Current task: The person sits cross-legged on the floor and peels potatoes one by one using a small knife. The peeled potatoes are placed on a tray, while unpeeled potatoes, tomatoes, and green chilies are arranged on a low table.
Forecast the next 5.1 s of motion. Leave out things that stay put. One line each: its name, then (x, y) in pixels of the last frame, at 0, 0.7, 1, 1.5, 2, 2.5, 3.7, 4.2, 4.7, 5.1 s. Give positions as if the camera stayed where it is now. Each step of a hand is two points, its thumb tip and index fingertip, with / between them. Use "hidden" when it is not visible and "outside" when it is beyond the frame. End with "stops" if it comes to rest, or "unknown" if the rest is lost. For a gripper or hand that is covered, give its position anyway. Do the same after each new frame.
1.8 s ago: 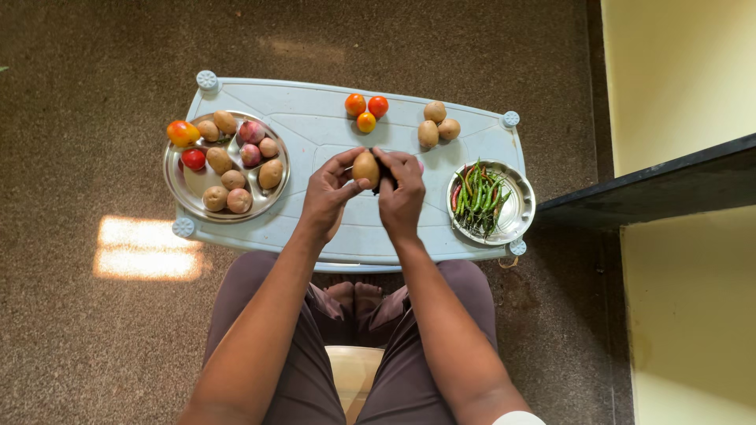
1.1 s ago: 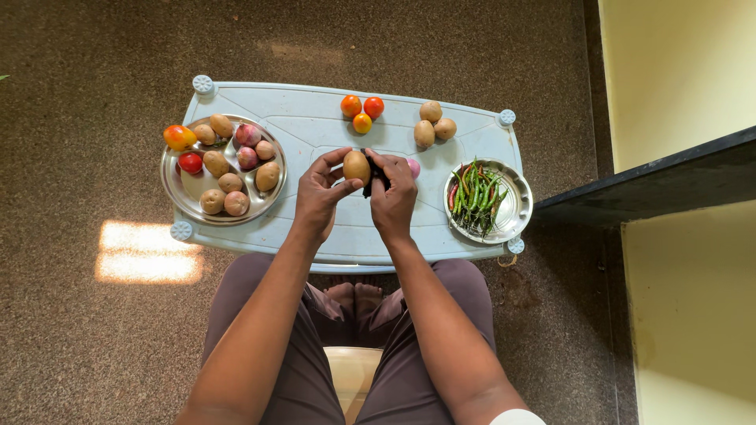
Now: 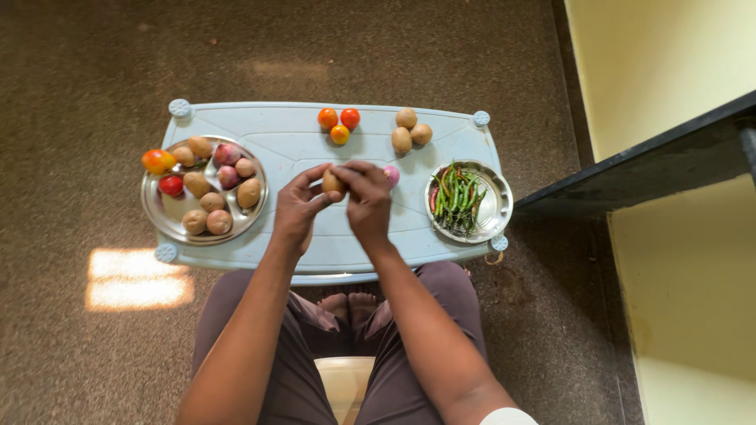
oval brown potato: (333, 182) (325, 177) (337, 184) (339, 183) (328, 181) (330, 183) (337, 183) (326, 176) (338, 181) (314, 169)
small black cloth: hidden hidden hidden hidden (346, 178) (339, 174) (350, 174) (337, 181) (353, 179) (325, 175)
left hand: (338, 196)/(331, 166) (332, 193)/(323, 163) (339, 206)/(335, 162) (336, 187)/(341, 165) (337, 196)/(325, 168) (339, 200)/(333, 165) (345, 207)/(332, 168) (336, 195)/(329, 155) (341, 203)/(335, 166) (309, 174)/(313, 167)
right hand: (354, 188)/(337, 168) (340, 189)/(322, 179) (359, 180)/(339, 162) (354, 181)/(341, 162) (346, 189)/(328, 177) (346, 186)/(329, 175) (358, 180)/(343, 158) (337, 188)/(322, 177) (359, 182)/(343, 158) (332, 194)/(319, 174)

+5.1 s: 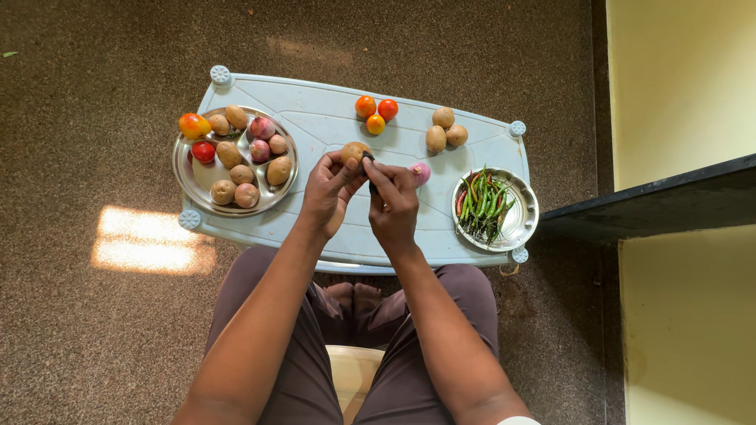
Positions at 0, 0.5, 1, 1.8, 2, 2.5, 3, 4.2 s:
oval brown potato: (356, 156) (368, 168) (369, 170) (370, 169) (364, 168) (362, 165) (367, 166) (379, 172)
small black cloth: (370, 163) (385, 175) (389, 171) (383, 171) (383, 173) (378, 167) (383, 176) (394, 172)
left hand: (351, 160)/(353, 153) (364, 172)/(365, 165) (375, 184)/(373, 162) (377, 184)/(371, 149) (376, 184)/(367, 156) (372, 182)/(362, 151) (374, 178)/(369, 150) (380, 192)/(376, 153)
right hand: (372, 184)/(365, 162) (390, 176)/(381, 152) (387, 178)/(376, 160) (387, 176)/(380, 159) (384, 182)/(374, 158) (380, 181)/(371, 160) (388, 178)/(377, 153) (402, 176)/(389, 152)

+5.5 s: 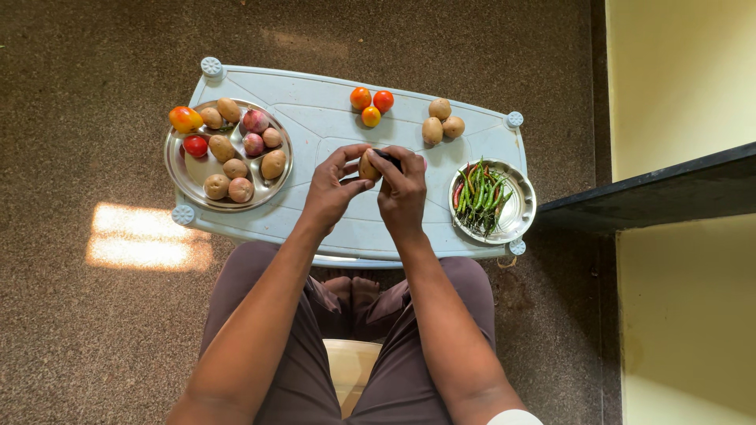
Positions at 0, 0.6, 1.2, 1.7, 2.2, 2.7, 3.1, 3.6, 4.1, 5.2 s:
oval brown potato: (369, 166) (369, 157) (362, 156) (370, 161) (368, 161) (379, 164) (373, 166) (349, 153) (371, 165) (373, 162)
small black cloth: (387, 159) (384, 173) (381, 162) (389, 167) (384, 155) (397, 168) (392, 171) (365, 158) (389, 169) (390, 166)
left hand: (371, 185)/(369, 148) (372, 182)/(366, 138) (363, 170)/(360, 140) (364, 167)/(369, 141) (372, 179)/(368, 142) (378, 181)/(377, 148) (364, 170)/(374, 147) (342, 153)/(346, 143) (367, 172)/(371, 145) (373, 183)/(371, 144)
right hand: (386, 172)/(371, 152) (392, 168)/(382, 143) (380, 173)/(366, 156) (394, 171)/(384, 143) (386, 172)/(370, 148) (399, 167)/(388, 141) (396, 170)/(383, 144) (370, 174)/(362, 150) (391, 166)/(379, 143) (394, 167)/(381, 140)

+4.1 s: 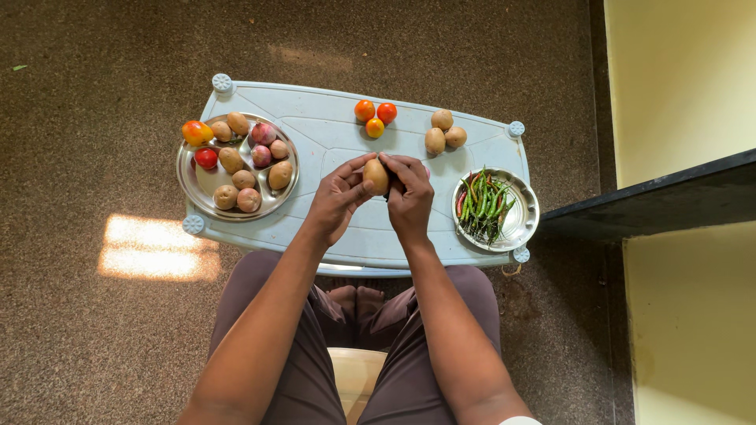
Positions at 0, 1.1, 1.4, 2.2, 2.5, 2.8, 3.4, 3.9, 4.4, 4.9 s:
oval brown potato: (374, 176) (377, 173) (368, 162) (377, 177) (367, 166) (375, 183) (375, 173) (364, 166) (377, 177) (366, 170)
left hand: (370, 183)/(374, 157) (377, 193)/(374, 156) (371, 183)/(360, 144) (376, 199)/(363, 156) (368, 186)/(362, 156) (373, 203)/(373, 157) (374, 191)/(372, 155) (360, 173)/(362, 161) (376, 194)/(378, 157) (370, 191)/(366, 150)
right hand: (394, 176)/(382, 155) (397, 177)/(384, 152) (389, 183)/(381, 153) (394, 178)/(382, 159) (377, 185)/(364, 170) (393, 179)/(377, 162) (391, 178)/(381, 156) (379, 184)/(368, 165) (396, 177)/(385, 155) (391, 175)/(383, 160)

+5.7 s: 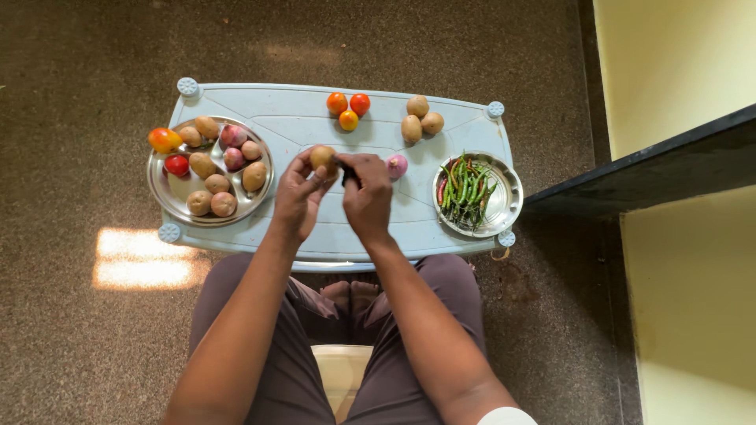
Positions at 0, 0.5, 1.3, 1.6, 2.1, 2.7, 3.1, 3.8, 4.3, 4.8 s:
oval brown potato: (323, 159) (389, 133) (441, 107) stops
small black cloth: (347, 174) (353, 167) (393, 149) (398, 152) (397, 163) (392, 164) (381, 162) (369, 163) (371, 161) (361, 165)
left hand: (323, 170)/(320, 148) (402, 144)/(389, 124) (449, 111)/(453, 83) (356, 100)/(354, 95) (479, 412)/(467, 389) outside (380, 375)/(413, 375) (357, 258)/(338, 261) (351, 251)/(351, 248) (202, 200)/(182, 196)
right hand: (350, 172)/(339, 155) (357, 167)/(348, 149) (396, 153)/(389, 129) (402, 148)/(398, 127) (402, 157)/(397, 141) (395, 155)/(390, 143) (385, 153)/(378, 141) (374, 157)/(366, 140) (375, 154)/(368, 138) (364, 157)/(357, 144)

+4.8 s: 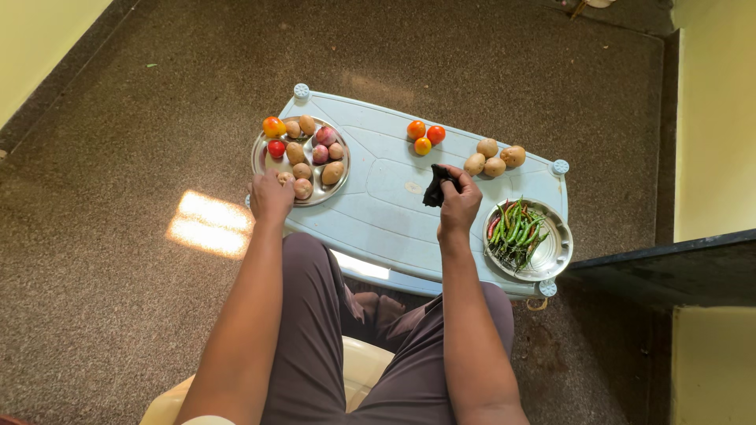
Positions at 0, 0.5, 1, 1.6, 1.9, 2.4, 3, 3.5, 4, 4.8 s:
round brown potato: (285, 181) (322, 148) (410, 163) (401, 155) (404, 156) (410, 165) (409, 166) (406, 165) (409, 167) (400, 157)
small black cloth: (438, 185) (432, 185) (439, 180) (416, 169) (418, 168) (424, 173) (422, 175) (418, 174) (424, 174) (412, 167)
left hand: (292, 183)/(278, 176) (316, 155)/(309, 144) (405, 181)/(405, 154) (397, 164)/(400, 149) (402, 168)/(402, 153) (411, 185)/(411, 157) (411, 183)/(409, 161) (406, 183)/(408, 158) (410, 187)/(414, 160) (401, 166)/(400, 159)
right hand: (443, 179)/(440, 167) (436, 181)/(433, 166) (445, 174)/(444, 159) (422, 171)/(423, 153) (413, 178)/(409, 156) (428, 178)/(423, 155) (427, 178)/(419, 153) (420, 179)/(413, 152) (429, 174)/(420, 154) (415, 178)/(411, 154)

